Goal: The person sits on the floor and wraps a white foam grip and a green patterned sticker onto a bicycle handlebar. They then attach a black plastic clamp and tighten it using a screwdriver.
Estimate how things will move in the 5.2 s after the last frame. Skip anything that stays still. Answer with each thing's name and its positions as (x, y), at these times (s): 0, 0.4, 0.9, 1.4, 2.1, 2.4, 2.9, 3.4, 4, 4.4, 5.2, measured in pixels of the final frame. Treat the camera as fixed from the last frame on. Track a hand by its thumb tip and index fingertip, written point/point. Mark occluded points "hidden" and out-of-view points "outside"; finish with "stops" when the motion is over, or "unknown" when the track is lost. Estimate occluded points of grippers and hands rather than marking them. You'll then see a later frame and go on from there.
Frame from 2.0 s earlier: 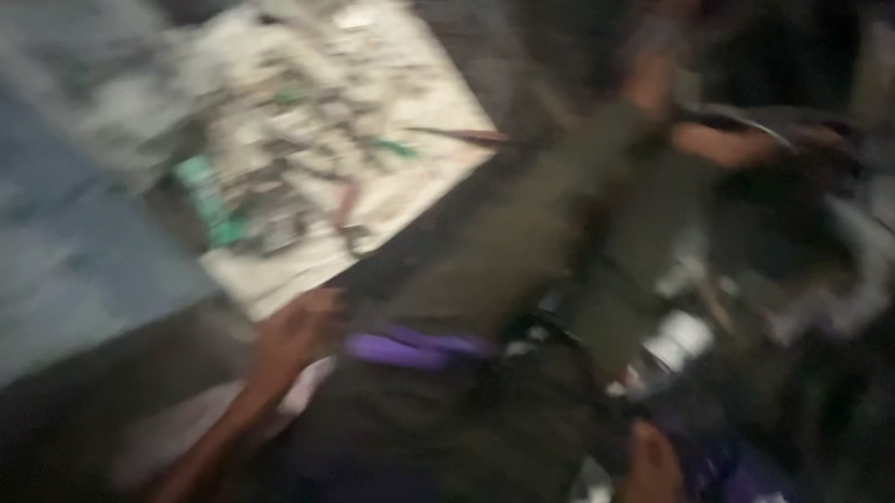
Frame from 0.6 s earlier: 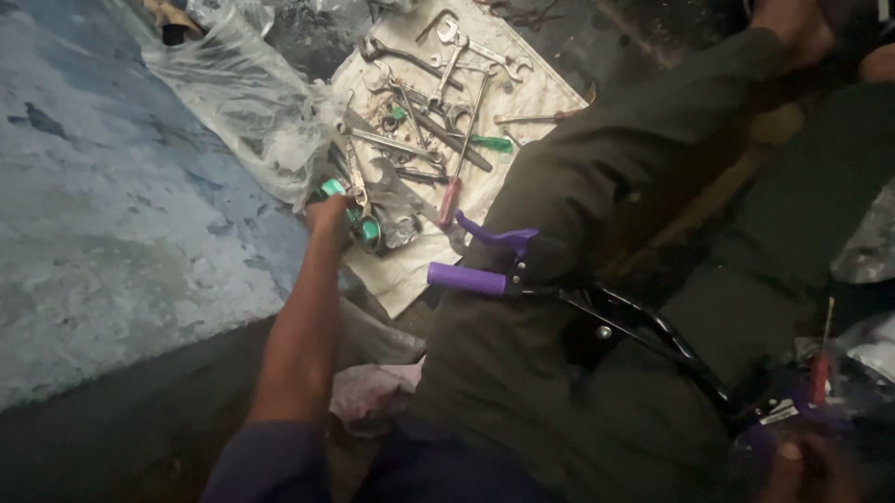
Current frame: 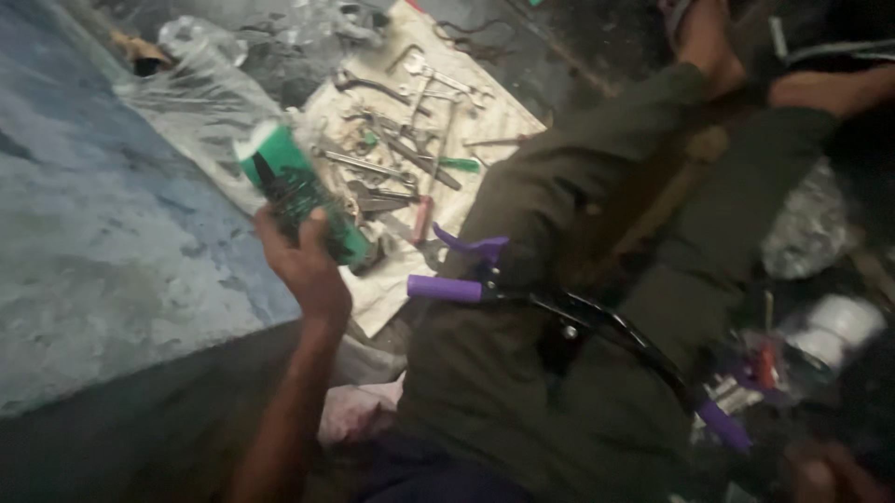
green patterned wrap cover: (298, 193) (668, 350) (692, 358) (691, 366) (662, 337) (633, 372) (636, 387) (619, 379) (635, 353) (664, 338) (590, 459)
white foam grip: (255, 138) (586, 264) (689, 267) (650, 289) (666, 281) (651, 303) (649, 374) (646, 386) (737, 487) (728, 481) (692, 336)
left hand: (316, 219)/(297, 205) (596, 329)/(628, 311) (653, 373)/(647, 310) (603, 309)/(640, 306) (663, 383)/(633, 294) (645, 389)/(639, 315) (633, 398)/(637, 345) (587, 327)/(632, 346) (618, 292)/(630, 296) (653, 276)/(664, 283) (604, 331)/(604, 328)
right hand: (753, 382)/(798, 374) (673, 391)/(711, 350) (678, 410)/(705, 412) (643, 383)/(699, 344) (657, 388)/(656, 378) (671, 357)/(662, 354) (706, 350)/(705, 339) (620, 397)/(643, 353) (729, 479)/(750, 455) (728, 468)/(740, 448) (680, 349)/(725, 330)

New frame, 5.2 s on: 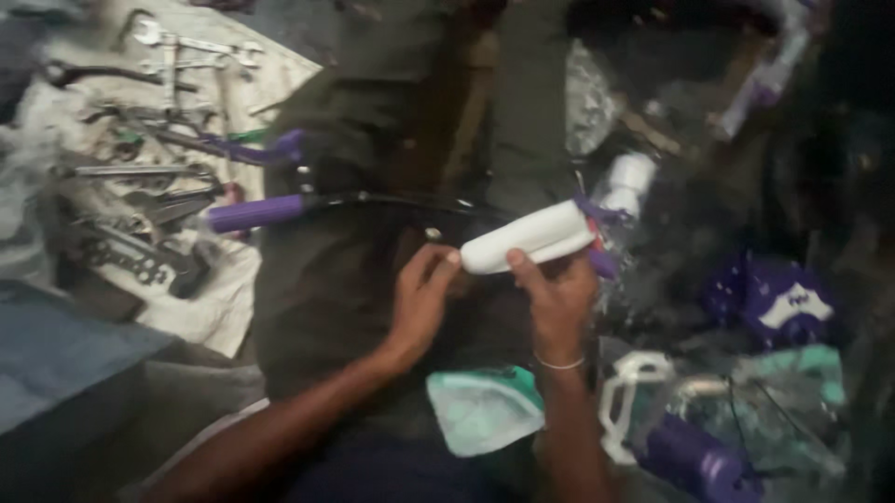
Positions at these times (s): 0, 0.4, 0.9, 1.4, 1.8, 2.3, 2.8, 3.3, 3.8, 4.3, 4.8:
white foam grip: (527, 238) (474, 237) (474, 244) (475, 231) (488, 237) (477, 223) (477, 215) (467, 165) (434, 169) (430, 180) (442, 192)
black handlebar with purple grips: (420, 204) (420, 204) (420, 204) (420, 204) (420, 204) (420, 204) (420, 204) (420, 204) (432, 202) (430, 201) (441, 206)
left hand: (459, 260)/(461, 259) (456, 265)/(446, 234) (456, 258)/(447, 215) (458, 247)/(448, 203) (465, 247)/(457, 211) (463, 256)/(457, 225) (468, 249)/(459, 222) (462, 218)/(456, 207) (454, 208)/(442, 199) (439, 201)/(438, 190) (460, 217)/(446, 194)
right hand: (517, 251)/(548, 223) (465, 259)/(484, 235) (484, 256)/(491, 224) (477, 255)/(489, 227) (489, 245)/(507, 214) (481, 263)/(494, 234) (476, 259)/(489, 242) (483, 212)/(500, 199) (464, 190)/(462, 170) (479, 190)/(457, 177) (488, 199)/(464, 180)

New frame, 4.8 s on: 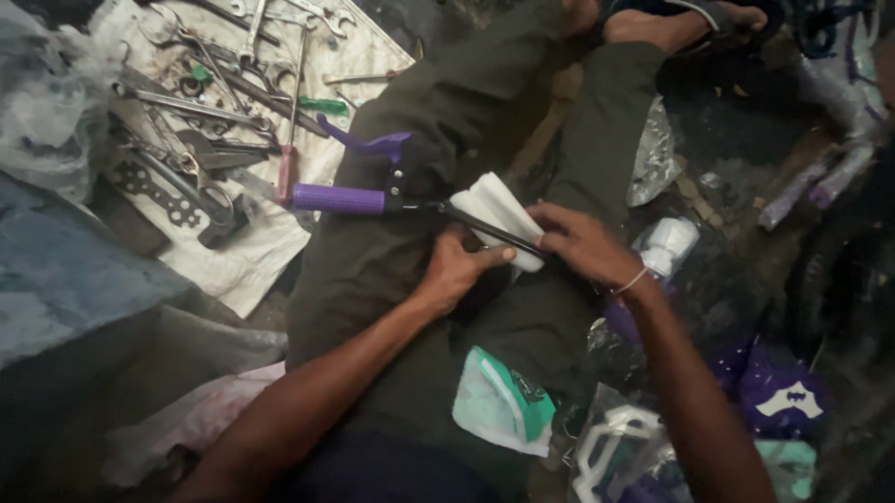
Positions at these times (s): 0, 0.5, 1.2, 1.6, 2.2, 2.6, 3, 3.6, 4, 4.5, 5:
white foam grip: (498, 219) (496, 220) (501, 234) (499, 236) (499, 234) (507, 238) (504, 241) (483, 235) (491, 231) (488, 234) (499, 243)
left hand: (511, 251)/(500, 221) (503, 254)/(495, 227) (496, 257)/(491, 239) (505, 271)/(498, 246) (473, 247)/(480, 234) (476, 239)/(481, 233) (482, 244)/(491, 235) (473, 241)/(480, 235) (475, 250)/(490, 239) (480, 251)/(488, 234) (477, 244)/(485, 226)
right hand: (543, 240)/(522, 213) (536, 232)/(526, 205) (542, 232)/(533, 213) (543, 231)/(537, 213) (542, 237)/(539, 216) (542, 251)/(535, 223) (547, 265)/(530, 227) (507, 237)/(504, 219) (501, 258)/(508, 222) (488, 262)/(500, 214) (542, 228)/(518, 234)

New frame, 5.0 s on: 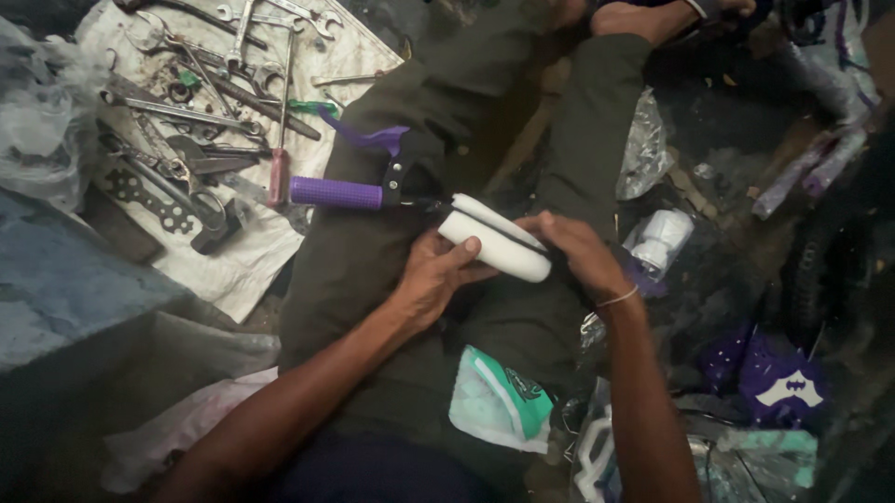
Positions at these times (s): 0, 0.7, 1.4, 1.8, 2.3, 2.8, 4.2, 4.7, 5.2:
green patterned wrap cover: (501, 400) (501, 400) (501, 400) (501, 400) (501, 400) (501, 400) (549, 355) (563, 343) (579, 310)
white foam grip: (495, 240) (504, 237) (496, 239) (500, 242) (497, 240) (491, 241) (512, 254) stops
left hand: (472, 242)/(480, 223) (461, 220)/(477, 204) (476, 221)/(485, 227) (469, 226)/(484, 221) (469, 223)/(474, 224) (487, 230)/(479, 223) (531, 305)/(523, 308) (462, 245)/(545, 288) (536, 272)/(559, 272)
right hand: (538, 223)/(514, 230) (516, 272)/(514, 231) (520, 270)/(522, 238) (519, 268)/(516, 235) (517, 263)/(517, 238) (517, 344)/(533, 327) (565, 414)/(604, 415) (569, 416)/(600, 413) (634, 423)/(692, 404)

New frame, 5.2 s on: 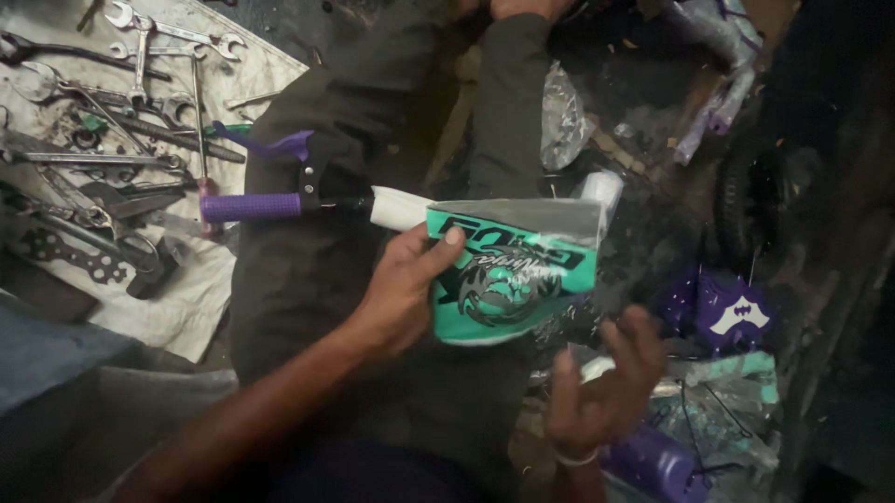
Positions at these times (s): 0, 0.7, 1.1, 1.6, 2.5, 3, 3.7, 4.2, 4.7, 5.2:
green patterned wrap cover: (512, 268) (502, 263) (496, 259) (508, 242) (533, 250) (559, 256) (398, 225) (437, 232) (409, 226) (404, 218)
white foam grip: (401, 210) (401, 210) (401, 210) (401, 210) (401, 210) (401, 210) (357, 199) (368, 214) (346, 213) (363, 213)
left hand: (454, 236)/(479, 233) (447, 245)/(448, 252) (441, 235)/(442, 243) (428, 239)/(447, 248) (504, 194)/(495, 216) (486, 296)/(479, 280) (359, 243)/(377, 242) (410, 249)/(411, 239) (403, 249)/(402, 238) (404, 245)/(416, 250)
right hand: (567, 354)/(609, 322) (546, 272)/(557, 252) (554, 263)/(544, 252) (569, 264)/(563, 249) (599, 245)/(617, 223) (621, 238)/(663, 214) (408, 215)/(412, 188) (427, 184)/(425, 206) (421, 218)/(419, 194) (419, 255)/(416, 184)

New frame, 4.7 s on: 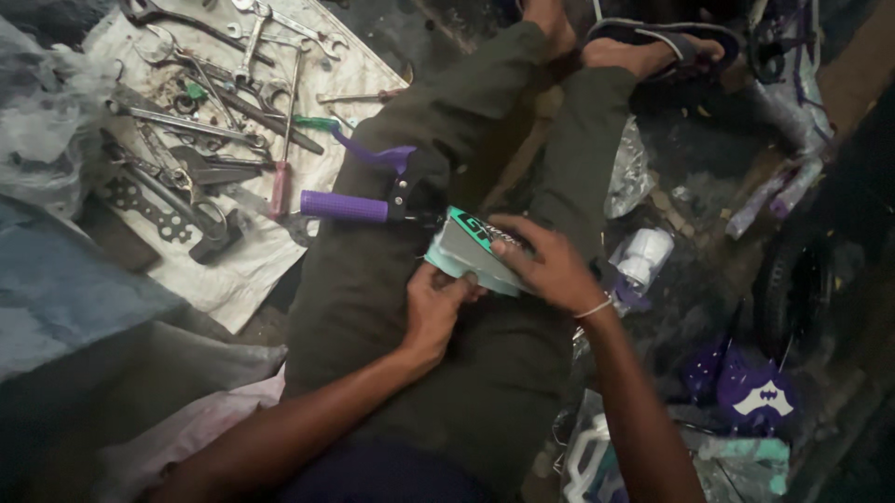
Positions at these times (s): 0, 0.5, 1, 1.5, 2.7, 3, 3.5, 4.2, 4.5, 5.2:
green patterned wrap cover: (478, 251) (477, 244) (488, 251) (491, 246) (495, 252) (501, 247) (497, 252) (486, 242) (489, 245) (491, 253)
white foam grip: (442, 232) (462, 237) (484, 243) (487, 241) hidden hidden hidden hidden hidden hidden
left hand: (471, 273)/(470, 262) (471, 269)/(479, 276) (488, 268)/(496, 262) (491, 269)/(496, 262) (494, 274)/(467, 255) (506, 254)/(494, 246) (506, 247)/(502, 246) (501, 243)/(505, 256) (474, 233)/(488, 236) (485, 229)/(487, 239)
right hand: (499, 249)/(498, 224) (490, 284)/(502, 216) (514, 255)/(506, 232) (495, 260)/(508, 234) (507, 265)/(516, 225) (529, 232)/(519, 242) (523, 258)/(520, 240) (524, 278)/(524, 259) (518, 300)/(527, 258) (517, 303)/(531, 264)

